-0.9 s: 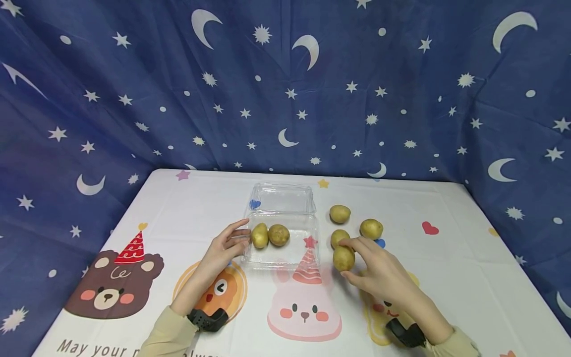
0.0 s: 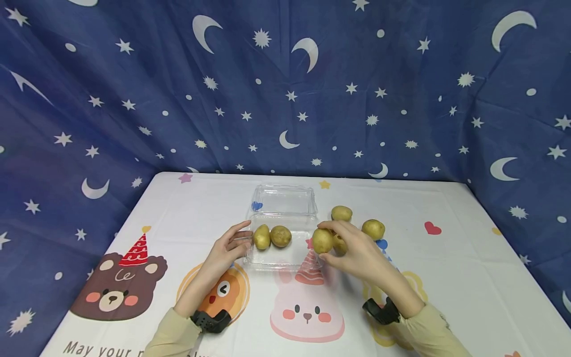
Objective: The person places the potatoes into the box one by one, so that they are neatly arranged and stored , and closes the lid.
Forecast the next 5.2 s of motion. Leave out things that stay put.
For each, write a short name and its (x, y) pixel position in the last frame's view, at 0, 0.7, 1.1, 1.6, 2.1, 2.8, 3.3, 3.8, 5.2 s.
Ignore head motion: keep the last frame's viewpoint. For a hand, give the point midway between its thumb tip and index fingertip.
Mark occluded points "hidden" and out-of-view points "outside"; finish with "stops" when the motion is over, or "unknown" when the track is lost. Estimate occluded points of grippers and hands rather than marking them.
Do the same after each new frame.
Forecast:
yellow potato: (323, 241) (313, 232) (308, 231) (303, 234) (302, 235) stops
right hand: (319, 242) (309, 232) (304, 232) (299, 234) (299, 234) (297, 238) (297, 236) (295, 240) (322, 226)

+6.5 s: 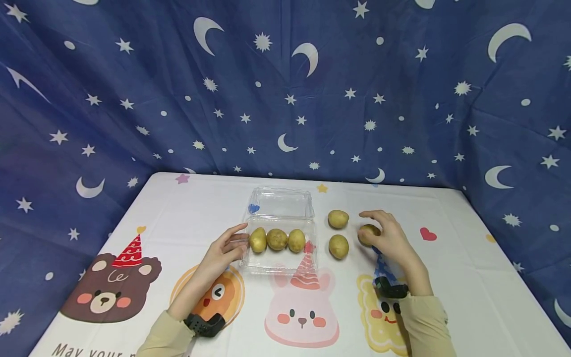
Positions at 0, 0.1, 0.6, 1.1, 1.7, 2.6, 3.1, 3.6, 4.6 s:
yellow potato: (368, 235) (368, 235) (369, 234) (370, 234) (370, 235) (370, 234) (370, 233) (368, 231) (358, 229)

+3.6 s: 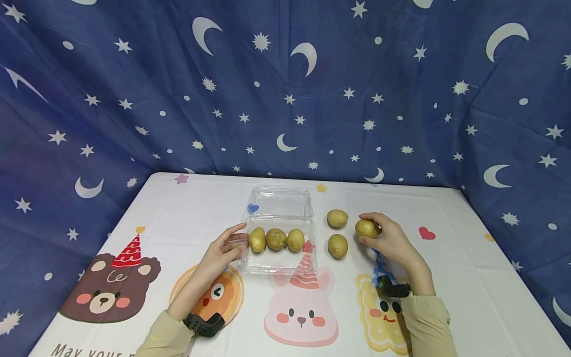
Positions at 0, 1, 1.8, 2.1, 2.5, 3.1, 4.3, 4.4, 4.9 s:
yellow potato: (367, 230) (357, 228) (339, 228) (327, 230) (313, 232) (297, 237) (276, 247) (275, 246) (267, 249)
right hand: (360, 228) (349, 227) (330, 227) (319, 230) (305, 233) (289, 238) (267, 248) (266, 247) (259, 250)

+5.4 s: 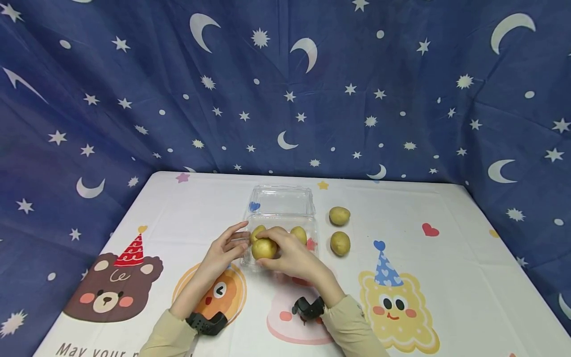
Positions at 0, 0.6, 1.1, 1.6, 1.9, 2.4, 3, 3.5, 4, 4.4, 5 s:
right hand: (255, 251) (255, 253) (259, 252) (261, 253) (262, 252) (263, 253) (268, 251) (279, 242) (295, 235) (308, 230) (324, 226)

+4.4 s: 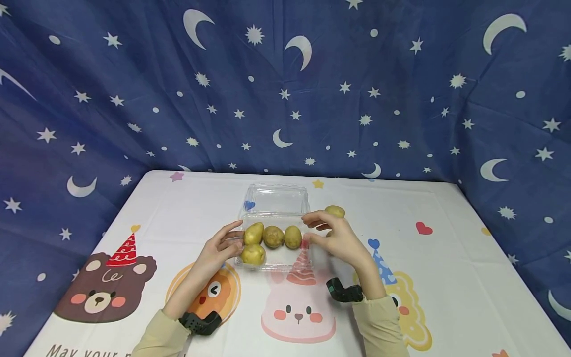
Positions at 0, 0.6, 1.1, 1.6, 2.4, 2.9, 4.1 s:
right hand: (303, 229) (318, 225) (327, 226) (329, 229) (329, 239) stops

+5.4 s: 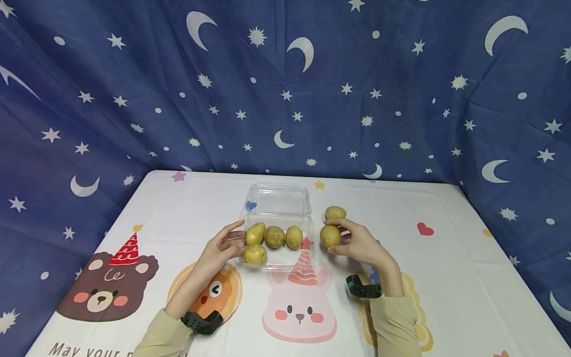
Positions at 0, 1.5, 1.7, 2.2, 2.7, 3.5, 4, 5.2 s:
yellow potato: (330, 237) (316, 237) (313, 237) (301, 242) (290, 248) (283, 252) (280, 254) (278, 256)
right hand: (325, 236) (311, 238) (307, 239) (295, 243) (284, 250) (276, 253) (272, 253) (279, 251)

